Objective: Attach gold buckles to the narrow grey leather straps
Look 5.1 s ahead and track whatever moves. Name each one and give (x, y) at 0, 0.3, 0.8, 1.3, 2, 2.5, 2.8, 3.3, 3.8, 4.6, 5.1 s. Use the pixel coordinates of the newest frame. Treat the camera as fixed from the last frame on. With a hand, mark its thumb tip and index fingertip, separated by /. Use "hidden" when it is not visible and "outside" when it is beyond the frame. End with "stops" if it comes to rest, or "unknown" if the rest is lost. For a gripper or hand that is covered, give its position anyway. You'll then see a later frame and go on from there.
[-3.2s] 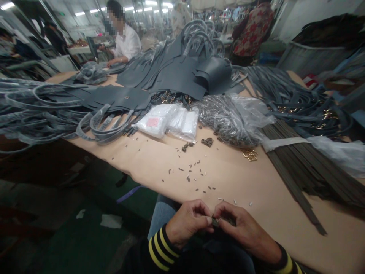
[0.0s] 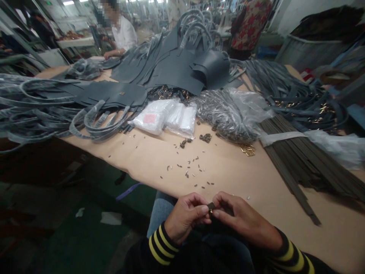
narrow grey leather strap: (212, 207) (222, 211) (222, 212) (223, 211) (215, 209) (215, 204) (219, 212) (221, 213) (271, 211) (218, 162) (220, 160)
gold buckle: (210, 212) (210, 210) (210, 211) (210, 208) (212, 208) (214, 203) (217, 212) (211, 212) (209, 197) (192, 174) (197, 178)
small leather keeper loop: hidden hidden hidden hidden hidden hidden hidden hidden hidden (186, 138) (210, 173)
left hand: (211, 209)/(206, 207) (212, 207)/(207, 207) (213, 208)/(206, 209) (213, 209)/(207, 206) (212, 209)/(208, 202) (213, 212)/(215, 199) (216, 218)/(214, 205) (211, 212)/(209, 207) (217, 199)/(214, 201) (198, 170)/(197, 180) (200, 173)/(198, 182)
right hand: (214, 211)/(216, 214) (212, 215)/(215, 212) (212, 213)/(215, 212) (215, 212)/(216, 211) (211, 209)/(213, 210) (217, 207)/(219, 209) (219, 212)/(223, 215) (223, 214)/(228, 218) (228, 207)/(222, 207) (188, 139)/(186, 142) (211, 173)/(209, 175)

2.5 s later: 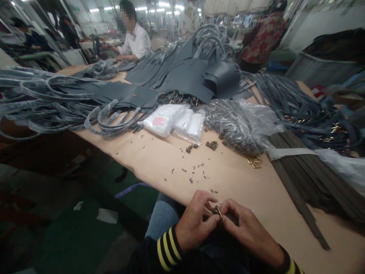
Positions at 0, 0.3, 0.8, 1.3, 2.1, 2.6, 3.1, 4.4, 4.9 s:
narrow grey leather strap: (219, 212) (224, 221) (226, 221) (279, 227) (225, 170) (227, 168) (229, 171) (223, 173) (219, 168)
gold buckle: (218, 211) (221, 220) (216, 219) (214, 204) (198, 179) (203, 184) (209, 190) (204, 192) (201, 186)
small leather keeper loop: hidden hidden hidden hidden (193, 143) (216, 180) (216, 186) (208, 189) hidden
left hand: (217, 220)/(220, 207) (221, 226)/(219, 213) (217, 219)/(214, 214) (223, 207)/(219, 209) (204, 176)/(202, 186) (206, 179)/(203, 188) (210, 186)/(207, 194) (203, 191)/(212, 185) (205, 188)/(206, 188)
right hand: (221, 215)/(223, 218) (224, 220)/(228, 225) (227, 223)/(232, 228) (233, 216)/(227, 216) (196, 144)/(193, 146) (217, 180)/(214, 182) (219, 186)/(215, 189) (206, 191)/(210, 196) (205, 187)/(209, 194)

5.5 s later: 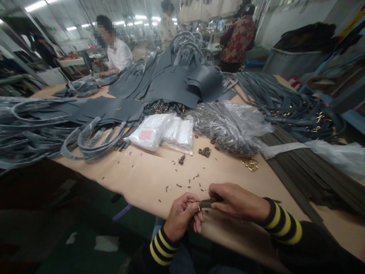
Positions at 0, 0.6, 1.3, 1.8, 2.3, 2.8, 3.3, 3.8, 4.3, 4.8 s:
narrow grey leather strap: (214, 202) (244, 208) (244, 213) (247, 220) (245, 220) (219, 220) (220, 222) (220, 222) (218, 221) (254, 234)
gold buckle: (197, 205) (200, 205) (198, 209) (198, 211) (197, 213) (201, 216) hidden hidden hidden hidden
left hand: (197, 203)/(198, 203) (203, 203)/(202, 204) (208, 210)/(206, 211) (207, 213)/(205, 214) (206, 214)/(206, 217) (207, 217)/(209, 221) (207, 219)/(208, 220) (208, 218)/(209, 221) (208, 220)/(209, 222) (205, 207)/(203, 211)
right hand: (215, 203)/(212, 202) (212, 207)/(210, 210) (215, 215)/(211, 210) (214, 216)/(216, 219) (217, 211)/(222, 221) (216, 218)/(226, 236) (216, 218)/(221, 232) (216, 219)/(220, 229) (215, 217)/(221, 225) (212, 214)/(207, 211)

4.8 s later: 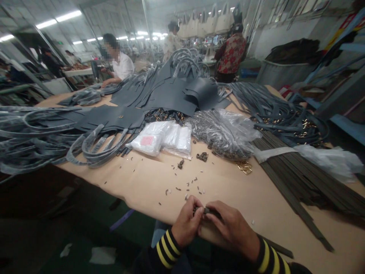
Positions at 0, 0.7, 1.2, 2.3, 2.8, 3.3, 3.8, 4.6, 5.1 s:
narrow grey leather strap: (248, 232) (224, 229) (247, 227) (217, 224) (234, 245) (248, 232) (216, 222) stops
left hand: (203, 208)/(201, 212) (204, 219)/(208, 223) (202, 217)/(207, 219) (203, 221)/(208, 225) (207, 227)/(213, 228) (203, 219)/(209, 221) (205, 216)/(208, 220) (209, 220)/(211, 222) (211, 215)/(214, 218)
right hand: (210, 215)/(205, 212) (210, 215)/(211, 223) (211, 220)/(205, 215) (212, 223)/(207, 223) (213, 216)/(217, 229) (211, 221)/(211, 221) (214, 222)/(223, 240) (214, 220)/(226, 232) (214, 221)/(224, 230)

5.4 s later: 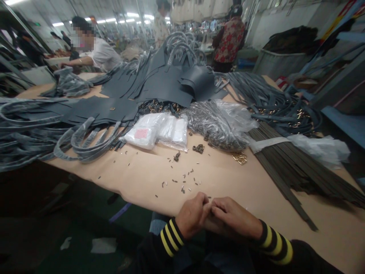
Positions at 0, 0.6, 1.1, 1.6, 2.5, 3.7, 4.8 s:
narrow grey leather strap: (213, 209) (216, 211) (216, 210) (208, 213) (228, 182) stops
gold buckle: hidden (206, 210) (212, 212) (204, 215) hidden (191, 181) (191, 181)
narrow grey leather strap: hidden hidden hidden hidden hidden (212, 225) (255, 236)
left hand: (208, 206)/(208, 207) (206, 209)/(205, 211) (211, 219)/(220, 211) (206, 218)/(208, 213) (190, 186)/(199, 177) (208, 208)/(206, 219) (197, 203)/(198, 218)
right hand: (211, 208)/(219, 217) (218, 213)/(221, 223) (217, 210)/(220, 219) (212, 214)/(215, 222) (270, 163)/(266, 164) (213, 227)/(209, 227) (242, 250)/(241, 261)

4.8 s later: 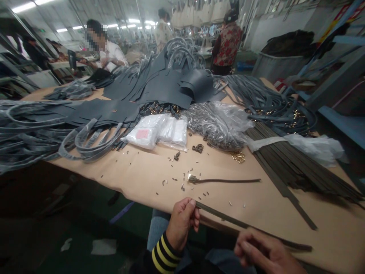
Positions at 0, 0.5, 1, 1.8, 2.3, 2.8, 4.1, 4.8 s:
narrow grey leather strap: (251, 228) (203, 218) (204, 215) (218, 204) (203, 213) (207, 218) (208, 194) (212, 192)
small leather keeper loop: hidden hidden hidden hidden hidden hidden (175, 158) (186, 173)
left hand: (196, 199)/(197, 213) (197, 201)/(196, 217) (198, 207)/(202, 209) (208, 238)/(212, 238) (190, 198)/(193, 197) (191, 198)/(193, 199) (177, 163)/(178, 163) (186, 174)/(187, 176)
right hand: (238, 242)/(238, 253) (203, 222)/(202, 223) (202, 217)/(203, 218) (209, 202)/(212, 202) (200, 213)/(202, 218) (202, 205)/(200, 220) (204, 190)/(208, 205) (208, 189)/(208, 201)

